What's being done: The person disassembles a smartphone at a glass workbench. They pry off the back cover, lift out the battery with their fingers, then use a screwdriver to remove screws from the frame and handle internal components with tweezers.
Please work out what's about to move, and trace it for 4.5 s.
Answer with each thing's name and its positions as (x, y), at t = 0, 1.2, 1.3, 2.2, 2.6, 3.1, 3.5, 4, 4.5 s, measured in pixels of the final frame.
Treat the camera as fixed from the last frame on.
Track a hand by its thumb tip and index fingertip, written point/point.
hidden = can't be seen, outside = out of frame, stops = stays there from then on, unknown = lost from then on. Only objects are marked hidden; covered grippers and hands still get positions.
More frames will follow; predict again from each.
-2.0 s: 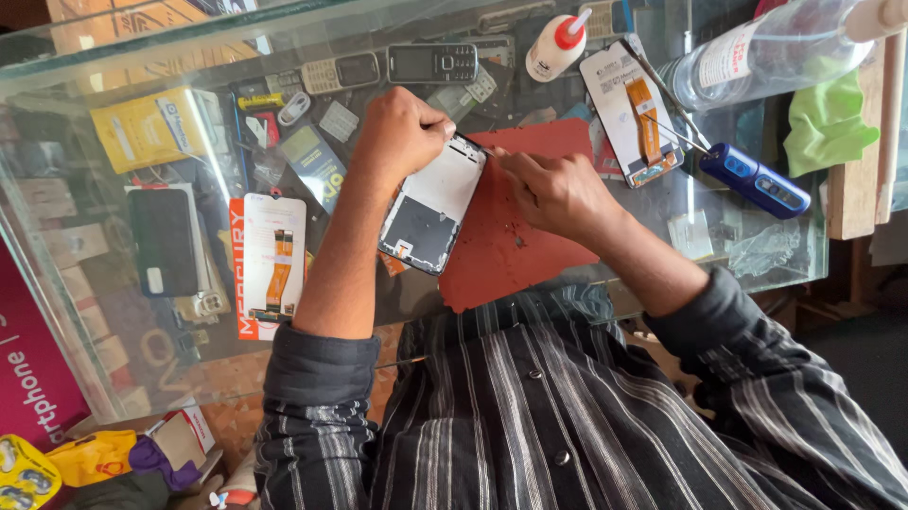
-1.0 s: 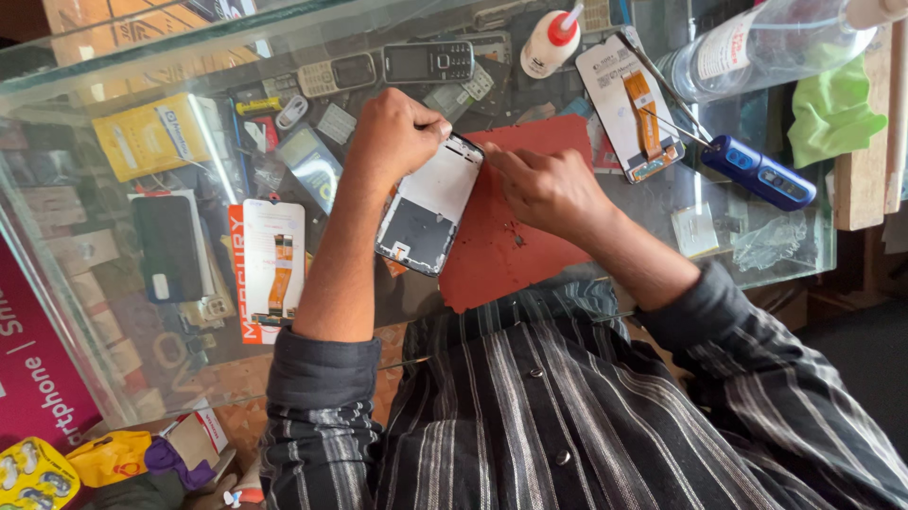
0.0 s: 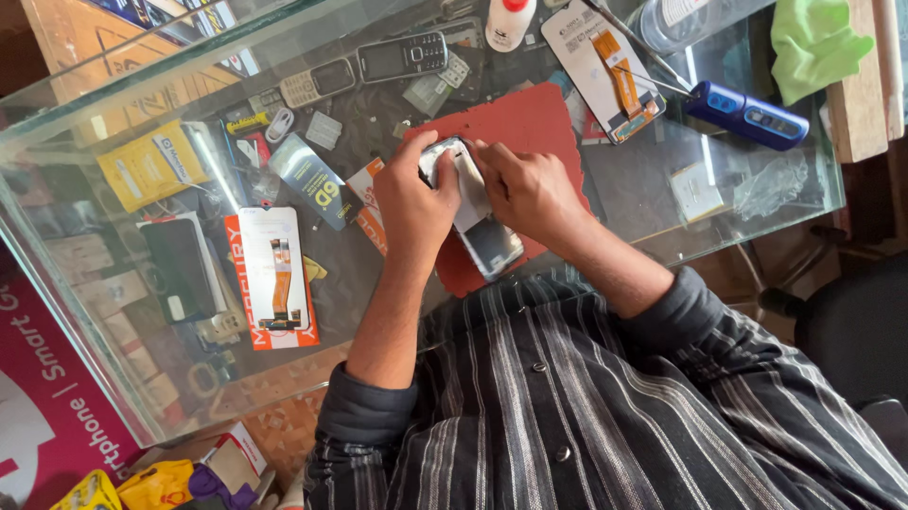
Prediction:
metal tweezers: (472, 144) hidden hidden (484, 156) hidden hidden hidden (530, 218) (524, 212)
right hand: (489, 172)/(479, 154) (520, 207)/(501, 173) (523, 213)/(505, 179) (506, 183)/(493, 162) (490, 167)/(474, 143) (500, 169)/(486, 149) (501, 169)/(489, 150) (549, 236)/(530, 206) (548, 245)/(526, 210)

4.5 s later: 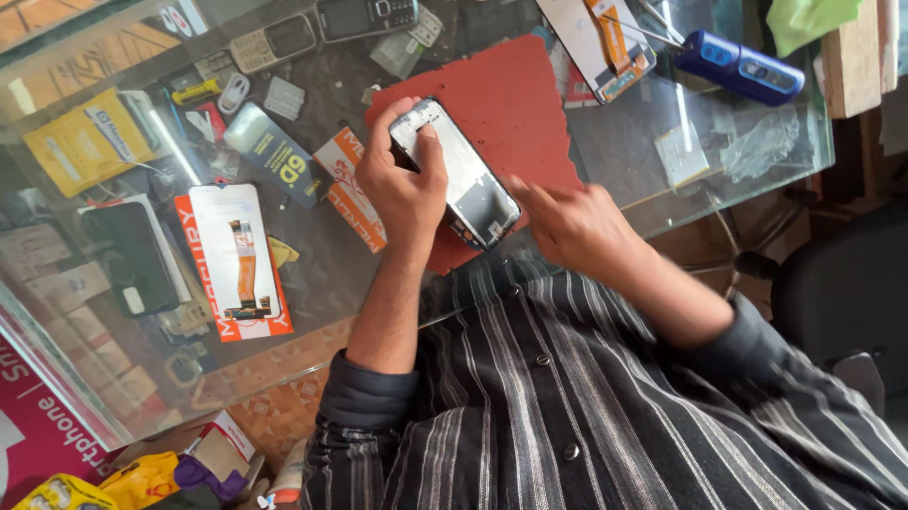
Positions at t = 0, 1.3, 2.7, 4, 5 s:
opened smartphone frame: (457, 173) (435, 190) (441, 202) (439, 207) (401, 200)
metal tweezers: (506, 181) (520, 175) (511, 170) (512, 168) (514, 146)
left hand: (426, 127)/(409, 102) (452, 204)/(377, 182) (488, 227)/(411, 162) (489, 228)/(414, 166) (409, 198)/(359, 145)
right hand: (532, 216)/(509, 178) (516, 173)/(516, 155) (518, 185)/(510, 167) (526, 203)/(516, 180) (531, 175)/(521, 155)

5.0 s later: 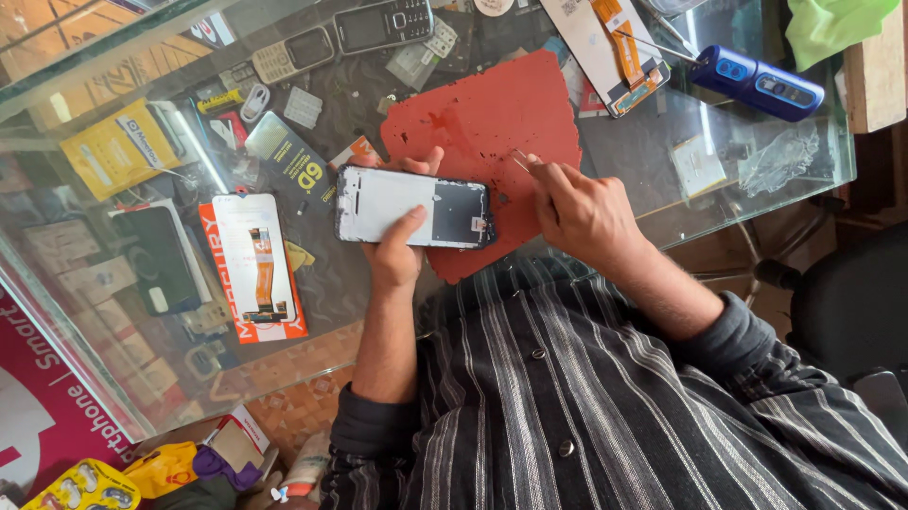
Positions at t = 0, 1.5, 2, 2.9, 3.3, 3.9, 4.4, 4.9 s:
opened smartphone frame: (414, 208) (430, 165) (428, 128) (418, 187) (464, 206) (484, 210) (504, 220) (505, 231)
metal tweezers: (524, 164) (541, 118) stops
blue phone motherboard: (473, 230) (473, 230) (473, 230) (493, 197) (505, 160) (466, 167) (490, 177) (493, 196)
left hand: (422, 206)/(373, 154) (380, 150)/(373, 124) (401, 145)/(382, 132) (408, 205)/(393, 150) (458, 218)/(438, 169) (484, 223)/(447, 172) (476, 207)/(465, 169) (472, 205)/(481, 178)
right hand: (544, 185)/(534, 165) (507, 198)/(487, 173) (491, 163)/(512, 118) (506, 198)/(513, 162) (525, 164)/(534, 131) (504, 165)/(505, 150) (527, 167)/(529, 130) (533, 176)/(533, 152)

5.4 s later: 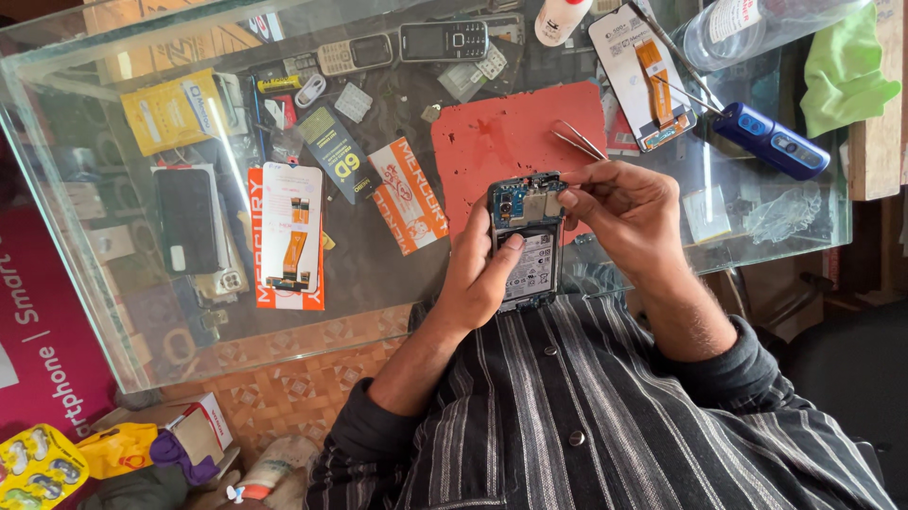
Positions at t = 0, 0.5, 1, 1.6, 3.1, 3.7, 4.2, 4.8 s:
opened smartphone frame: (526, 241) (530, 243) (527, 256) (521, 252) (532, 262) stops
blue phone motherboard: (529, 204) (533, 204) (528, 214) (520, 208) (535, 219) (534, 217) (542, 219) (543, 220)
left hand: (515, 238)/(512, 187) (514, 221)/(519, 191) (518, 235)/(520, 213) (511, 228)/(511, 211) (530, 244)/(528, 209) (530, 244)/(527, 205) (529, 246)/(526, 204) (532, 250)/(525, 194)
right hand: (567, 195)/(569, 179) (565, 192)/(564, 176) (563, 210)/(569, 202) (556, 223)/(558, 214) (566, 210)/(577, 192) (560, 225)/(572, 195) (580, 200)/(580, 193) (585, 204)/(586, 199)

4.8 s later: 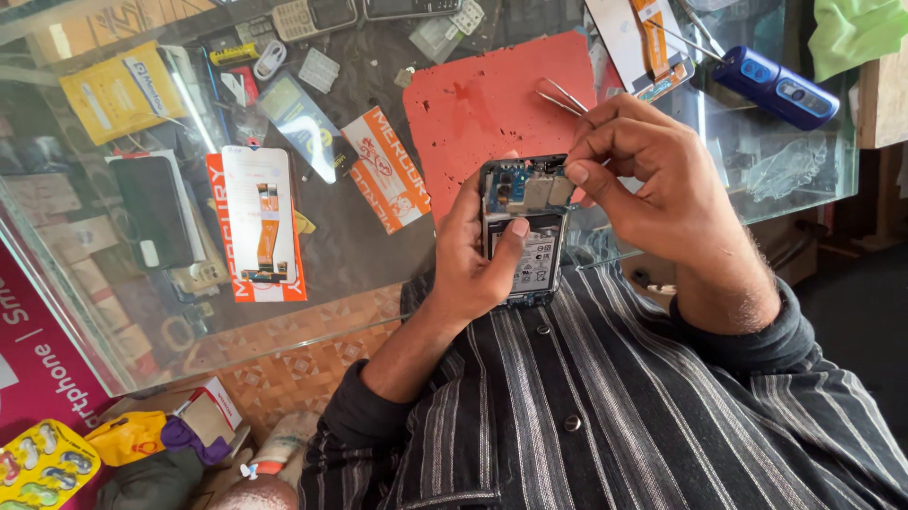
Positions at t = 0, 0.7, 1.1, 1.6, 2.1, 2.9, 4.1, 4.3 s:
opened smartphone frame: (526, 231) (528, 234) (531, 232) (535, 234) (533, 238) (537, 240) (516, 233) (508, 223)
blue phone motherboard: (531, 190) (532, 192) (533, 192) (540, 199) (534, 198) (538, 218) (513, 191) (502, 177)
left hand: (521, 221)/(510, 161) (524, 222)/(510, 157) (528, 222)/(511, 156) (521, 219)/(521, 165) (512, 217)/(520, 190) (533, 234)/(527, 207) (509, 213)/(508, 180) (497, 205)/(491, 172)
right hand: (575, 169)/(576, 163) (577, 168)/(575, 163) (578, 169)/(578, 161) (579, 179)/(592, 172) (577, 182)/(599, 146) (564, 212)/(567, 189) (556, 215)/(555, 180) (570, 208)/(550, 181)

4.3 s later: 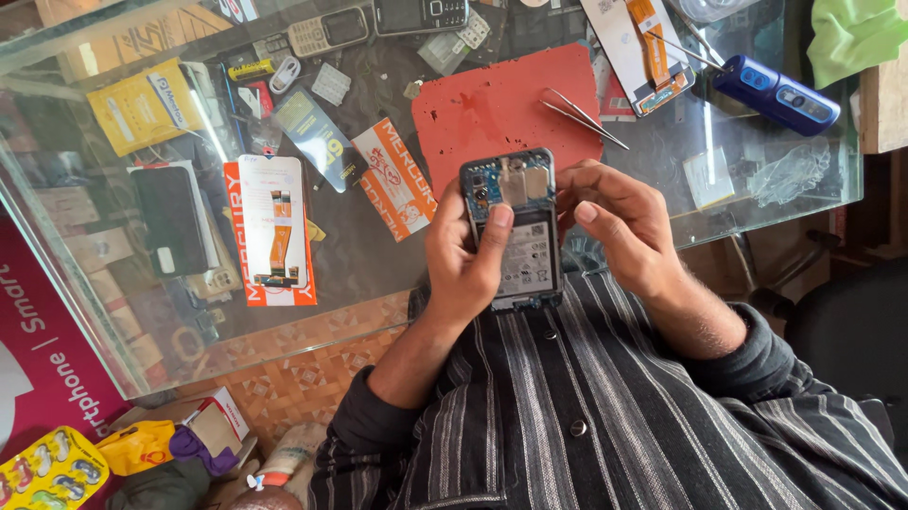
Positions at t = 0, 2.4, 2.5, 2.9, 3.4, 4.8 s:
opened smartphone frame: (514, 229) (430, 196) (431, 194) (435, 191) (440, 188) (470, 189)
left hand: (503, 211)/(497, 180) (424, 137)/(418, 140) (425, 138)/(419, 137) (430, 133)/(424, 134) (435, 133)/(428, 141) (455, 132)/(449, 144)

